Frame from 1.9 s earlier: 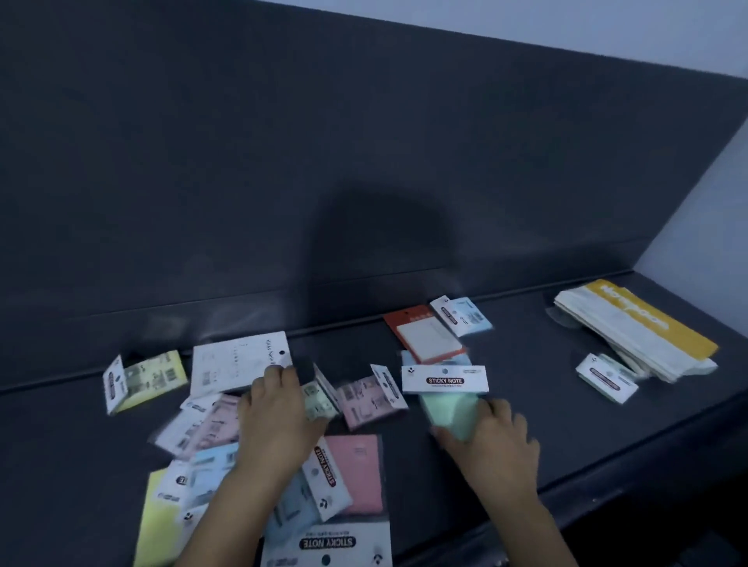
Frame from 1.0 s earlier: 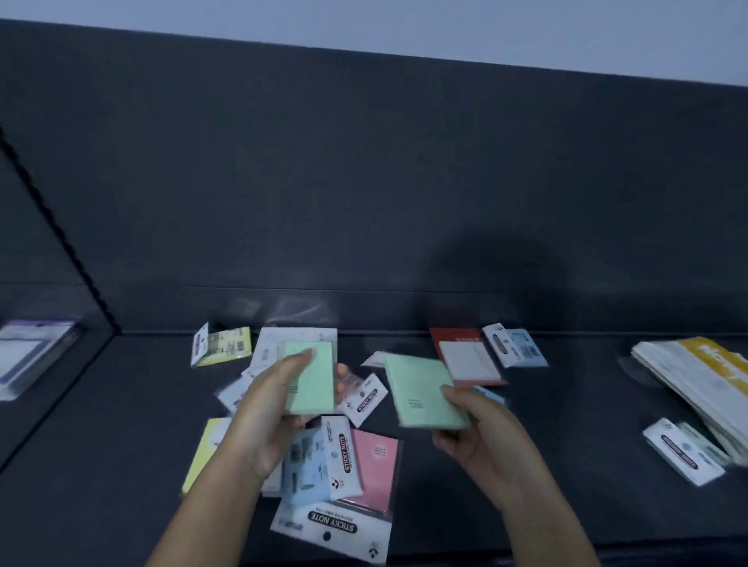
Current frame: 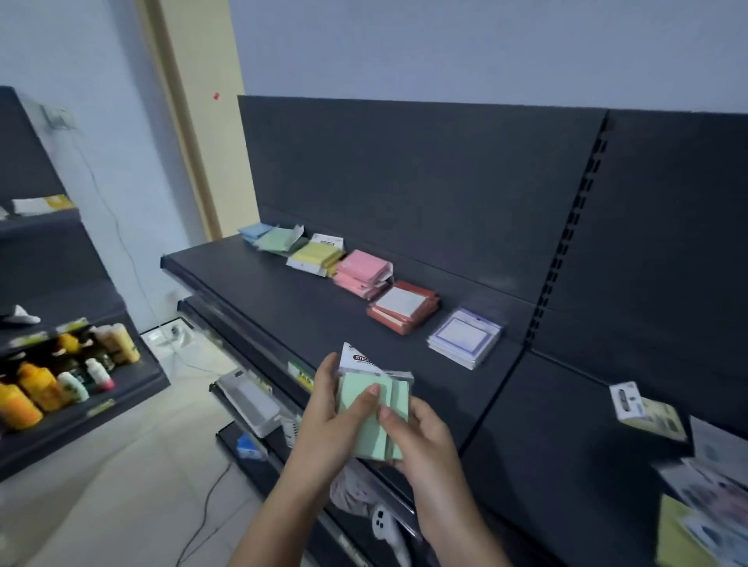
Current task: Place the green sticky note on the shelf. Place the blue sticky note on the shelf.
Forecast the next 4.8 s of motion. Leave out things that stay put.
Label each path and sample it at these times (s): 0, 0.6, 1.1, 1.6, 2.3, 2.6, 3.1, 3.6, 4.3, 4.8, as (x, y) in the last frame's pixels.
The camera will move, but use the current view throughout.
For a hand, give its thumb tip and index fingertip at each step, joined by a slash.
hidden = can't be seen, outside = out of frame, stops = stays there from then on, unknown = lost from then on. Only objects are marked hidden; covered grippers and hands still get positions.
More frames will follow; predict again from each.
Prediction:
small green sticky note pack: (366, 414) (286, 307) (268, 266) (277, 225) stops
large green sticky note pack: (395, 412) (302, 300) (278, 259) (284, 224) (286, 232) stops
left hand: (372, 382)/(350, 346) (272, 299)/(266, 296) (260, 264)/(255, 254) (269, 224)/(270, 214) (274, 232)/(272, 222) (318, 255)/(325, 244) (504, 428)/(543, 413) (635, 479)/(678, 469) outside outside
right hand: (377, 407)/(371, 397) (290, 299)/(287, 297) (273, 257)/(279, 250) (272, 229)/(281, 221) (280, 235)/(288, 226) (319, 265)/(321, 249) (524, 467)/(582, 457) outside outside outside

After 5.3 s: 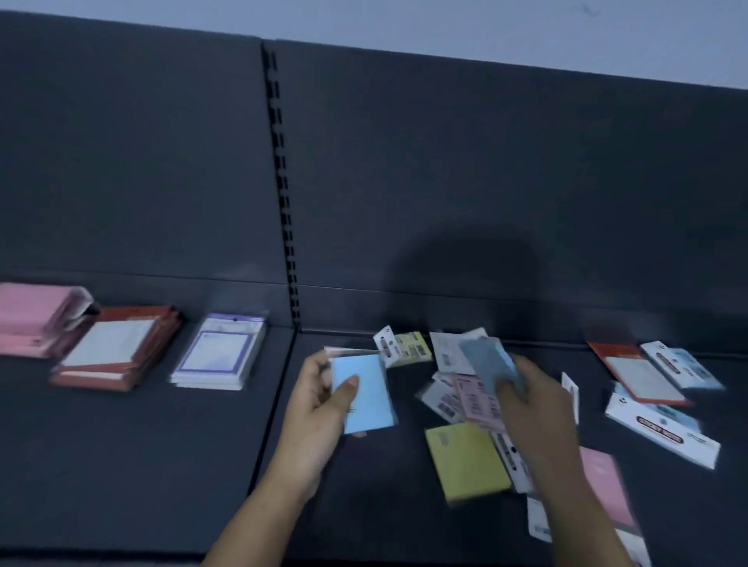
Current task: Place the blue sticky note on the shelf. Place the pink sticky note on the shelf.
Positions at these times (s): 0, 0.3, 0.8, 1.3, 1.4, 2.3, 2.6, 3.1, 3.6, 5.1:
small blue sticky note pack: (361, 393) (235, 405) outside outside outside outside outside outside stops
small blue sticky note pack: (491, 365) (319, 383) outside outside outside outside outside outside stops
left hand: (354, 377)/(350, 356) (227, 401)/(227, 374) outside outside outside outside outside outside (31, 496)/(81, 449) (657, 529)/(682, 497)
right hand: (503, 376)/(485, 361) (311, 386)/(319, 365) outside outside outside outside outside outside (78, 551)/(109, 489) outside

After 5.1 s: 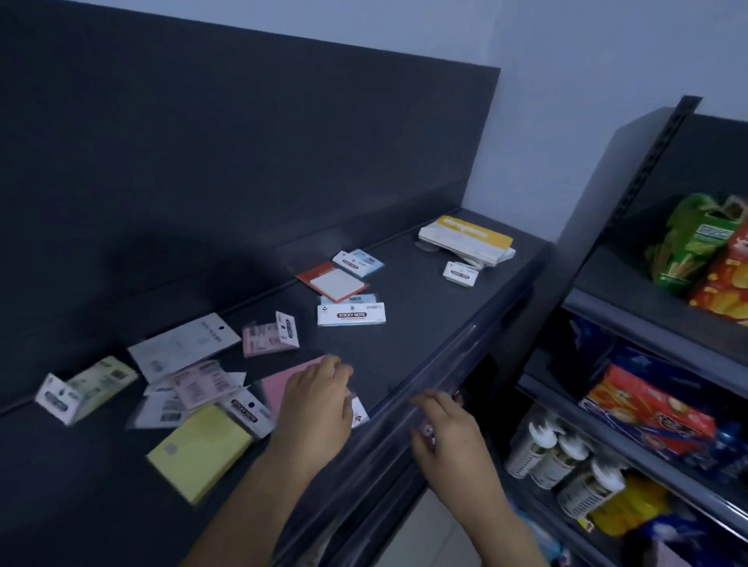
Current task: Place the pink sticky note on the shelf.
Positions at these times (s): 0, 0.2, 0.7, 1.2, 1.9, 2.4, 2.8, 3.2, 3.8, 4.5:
large pink sticky note pack: (286, 387) (318, 385) (316, 384) (316, 376) (94, 452) outside hidden hidden hidden hidden
small pink sticky note pack: (268, 337) (268, 337) (268, 337) (274, 335) (254, 322) outside hidden hidden hidden hidden
left hand: (349, 389)/(357, 355) (326, 384)/(329, 350) (315, 384)/(317, 339) (314, 376)/(315, 323) (65, 446)/(47, 447) outside unknown
right hand: (414, 432)/(406, 402) (373, 400)/(364, 377) (324, 339)/(311, 323) (283, 346)/(285, 328) (266, 318)/(256, 317) outside unknown

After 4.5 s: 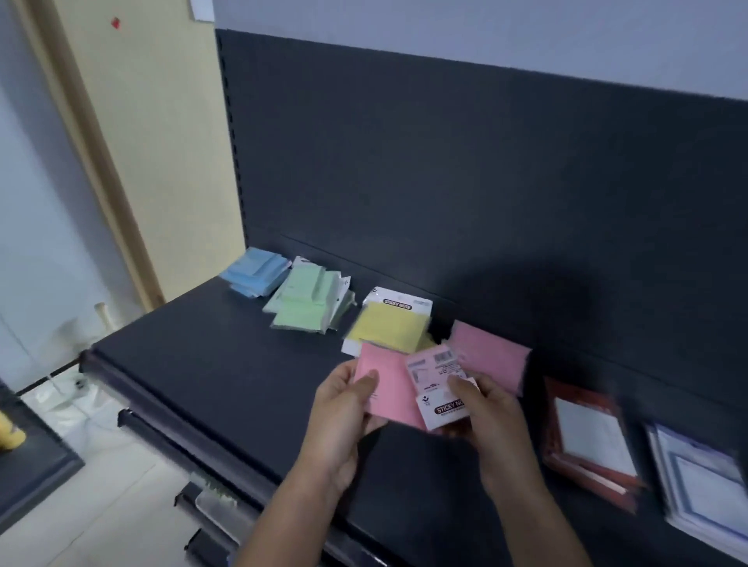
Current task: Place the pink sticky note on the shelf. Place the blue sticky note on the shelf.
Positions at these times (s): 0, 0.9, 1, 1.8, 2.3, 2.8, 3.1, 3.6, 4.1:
large pink sticky note pack: (389, 385) (468, 357) (472, 358) hidden hidden hidden hidden hidden hidden
small pink sticky note pack: (439, 385) (491, 347) (495, 353) hidden hidden hidden hidden hidden hidden
left hand: (377, 374)/(386, 364) (470, 352)/(446, 311) (466, 353)/(452, 315) outside outside outside outside outside outside
right hand: (447, 380)/(437, 373) (494, 359)/(504, 337) (506, 362)/(517, 341) unknown

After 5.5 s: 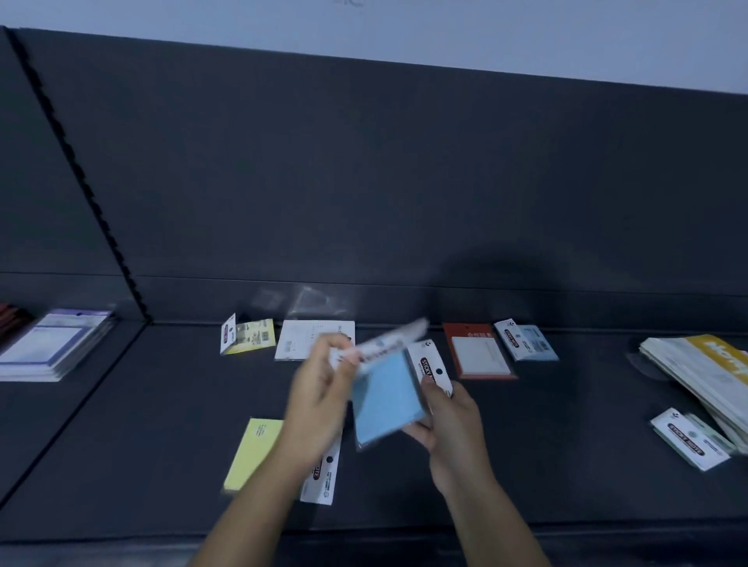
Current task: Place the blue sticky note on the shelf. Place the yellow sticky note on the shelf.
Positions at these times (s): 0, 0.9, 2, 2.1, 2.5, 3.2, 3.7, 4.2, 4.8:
large blue sticky note pack with white back: (380, 345) outside outside outside outside outside outside outside hidden
large blue sticky note pack: (392, 397) (136, 431) outside outside outside outside outside outside outside
left hand: (361, 353)/(362, 355) outside outside outside outside outside outside outside outside
right hand: (418, 379)/(412, 370) (176, 405)/(177, 396) outside outside outside outside outside outside outside

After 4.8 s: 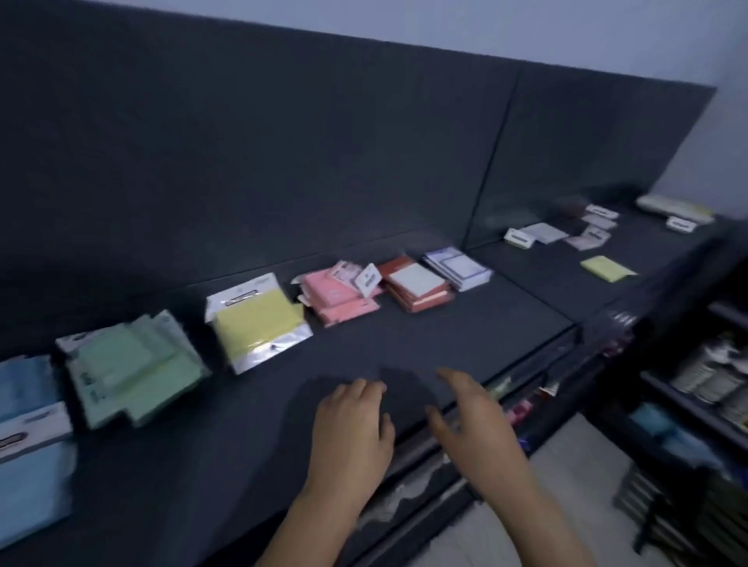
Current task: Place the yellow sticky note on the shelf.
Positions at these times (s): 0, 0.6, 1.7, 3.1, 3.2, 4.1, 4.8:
small yellow sticky note pack: (519, 238) (519, 238) (519, 237) (542, 248) (545, 248) (547, 370) (386, 418)
large yellow sticky note pack: (608, 269) (608, 269) (593, 272) (581, 250) (585, 245) (540, 315) (397, 379)
left hand: (390, 398)/(394, 369) (600, 356)/(601, 344) (546, 246)/(523, 228) (562, 242)/(558, 248) (565, 238)/(565, 244) (565, 345)/(571, 354) (396, 398)/(411, 386)
right hand: (427, 406)/(423, 365) (706, 401)/(703, 371) (609, 261)/(610, 246) (594, 233)/(589, 230) (596, 231)/(599, 228) (562, 296)/(551, 294) (414, 352)/(407, 354)

